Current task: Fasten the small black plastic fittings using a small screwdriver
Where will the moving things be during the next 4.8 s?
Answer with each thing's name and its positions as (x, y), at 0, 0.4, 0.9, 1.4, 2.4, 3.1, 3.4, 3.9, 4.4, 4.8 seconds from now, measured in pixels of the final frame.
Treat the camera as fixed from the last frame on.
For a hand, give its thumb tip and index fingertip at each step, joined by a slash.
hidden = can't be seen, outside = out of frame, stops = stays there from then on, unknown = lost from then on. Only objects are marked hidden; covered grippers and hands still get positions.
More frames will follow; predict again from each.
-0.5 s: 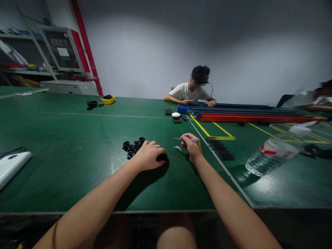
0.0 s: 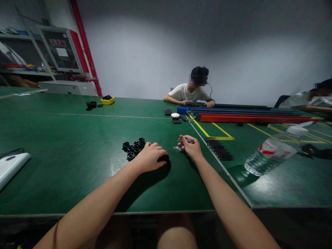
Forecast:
left hand: (167, 163)/(167, 157) (167, 163)/(169, 156) (172, 159)/(170, 153) (172, 158)/(170, 152) (171, 158)/(170, 152) (171, 158)/(170, 152) (171, 157)/(170, 152) (171, 157)/(170, 152) (171, 157)/(170, 152) (169, 155)/(169, 150)
right hand: (179, 135)/(179, 140) (179, 147)/(180, 144) (177, 148)/(177, 145) (178, 148)/(177, 145) (181, 149)/(181, 145) (178, 149)/(179, 145) (179, 149)/(178, 146) (179, 148)/(179, 144) (179, 145)/(179, 142) (176, 144)/(179, 141)

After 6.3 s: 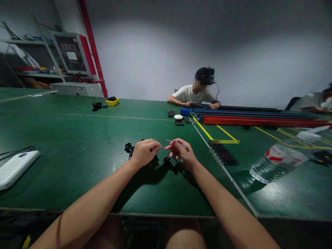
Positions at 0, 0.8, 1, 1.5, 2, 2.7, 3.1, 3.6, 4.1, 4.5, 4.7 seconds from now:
left hand: (161, 146)/(162, 148) (159, 140)/(159, 141) (159, 141)/(160, 141) (160, 141)/(163, 139) (158, 140)/(161, 136) stops
right hand: (172, 140)/(171, 145) (171, 147)/(169, 145) (171, 149)/(169, 147) (174, 148)/(170, 145) (171, 148)/(169, 144) (170, 149)/(167, 146) (170, 148)/(167, 146) (170, 149)/(167, 146) (169, 150)/(166, 148) (169, 149)/(167, 147) (171, 147)/(168, 145)

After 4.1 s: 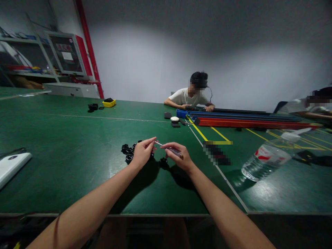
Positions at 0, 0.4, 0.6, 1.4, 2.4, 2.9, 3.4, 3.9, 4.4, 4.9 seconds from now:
small silver screwdriver: (170, 149) (170, 149) (171, 148) (176, 146) (174, 153) (173, 154) stops
black plastic fitting: (163, 162) (163, 162) (163, 162) (160, 158) (156, 150) stops
tiny silver screw: (156, 141) (156, 143) (157, 142) (167, 139) (161, 150) hidden hidden hidden hidden hidden
left hand: (155, 142)/(157, 138) (154, 144)/(157, 139) (155, 143)/(157, 139) (163, 162)/(164, 156) (158, 153)/(161, 146) (158, 155)/(161, 147) stops
right hand: (165, 152)/(162, 149) (165, 151)/(163, 148) (167, 149)/(165, 147) (170, 145)/(168, 145) (169, 154)/(167, 157) (167, 155)/(165, 157) stops

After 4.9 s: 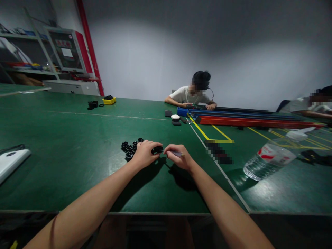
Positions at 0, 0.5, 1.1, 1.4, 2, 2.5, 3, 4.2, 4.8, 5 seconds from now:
small silver screwdriver: (173, 152) (173, 152) (173, 152) (174, 152) (184, 143) stops
black plastic fitting: hidden hidden hidden hidden hidden hidden hidden (127, 147) (142, 139) (156, 145)
left hand: (159, 153)/(162, 147) (159, 153)/(162, 147) (159, 153)/(162, 147) (159, 152)/(161, 146) (158, 151)/(162, 143) (157, 152)/(161, 150) (156, 152)/(159, 152) (120, 148)/(129, 143) (141, 142)/(146, 137) (155, 146)/(160, 142)
right hand: (167, 153)/(165, 156) (167, 153)/(165, 156) (167, 153)/(165, 156) (168, 153)/(165, 155) (181, 141)/(178, 144) (182, 140)/(179, 142) stops

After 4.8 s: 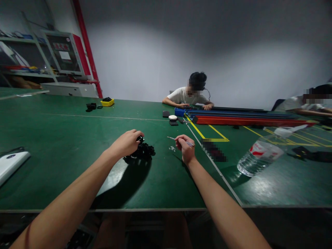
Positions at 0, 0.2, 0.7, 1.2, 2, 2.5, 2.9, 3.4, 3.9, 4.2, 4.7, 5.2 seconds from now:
small silver screwdriver: (182, 141) (181, 140) (179, 141) (179, 141) (181, 143) (180, 145) (180, 143) (179, 143) (180, 143) (179, 142) (171, 145) (171, 145)
black plastic fitting: (140, 140) (153, 144) (159, 160) (160, 162) (162, 161) stops
left hand: (139, 142)/(144, 137) (152, 145)/(157, 142) (158, 164)/(167, 156) (160, 167)/(169, 156) (162, 164)/(168, 156) (164, 165)/(168, 156) (165, 163)/(169, 156) (164, 164)/(168, 155) (164, 164)/(169, 156) (166, 160)/(168, 154) (164, 154)/(166, 151) (164, 152)/(164, 153)
right hand: (178, 139)/(176, 141) (178, 139)/(176, 140) (176, 140)/(173, 141) (175, 140)/(172, 141) (175, 139)/(174, 142) (173, 148)/(175, 146) (174, 148)/(175, 146) (174, 147)/(175, 145) (174, 147)/(175, 145) (172, 146)/(174, 144) (163, 152)/(167, 148) (163, 152)/(167, 149)

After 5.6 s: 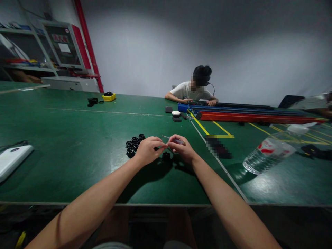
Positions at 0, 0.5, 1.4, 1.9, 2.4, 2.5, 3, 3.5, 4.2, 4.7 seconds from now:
left hand: (166, 146)/(167, 147) (159, 136)/(158, 137) (159, 136)/(158, 135) (157, 135)/(158, 134) stops
right hand: (167, 144)/(170, 143) (178, 132)/(173, 135) (172, 140)/(169, 138) stops

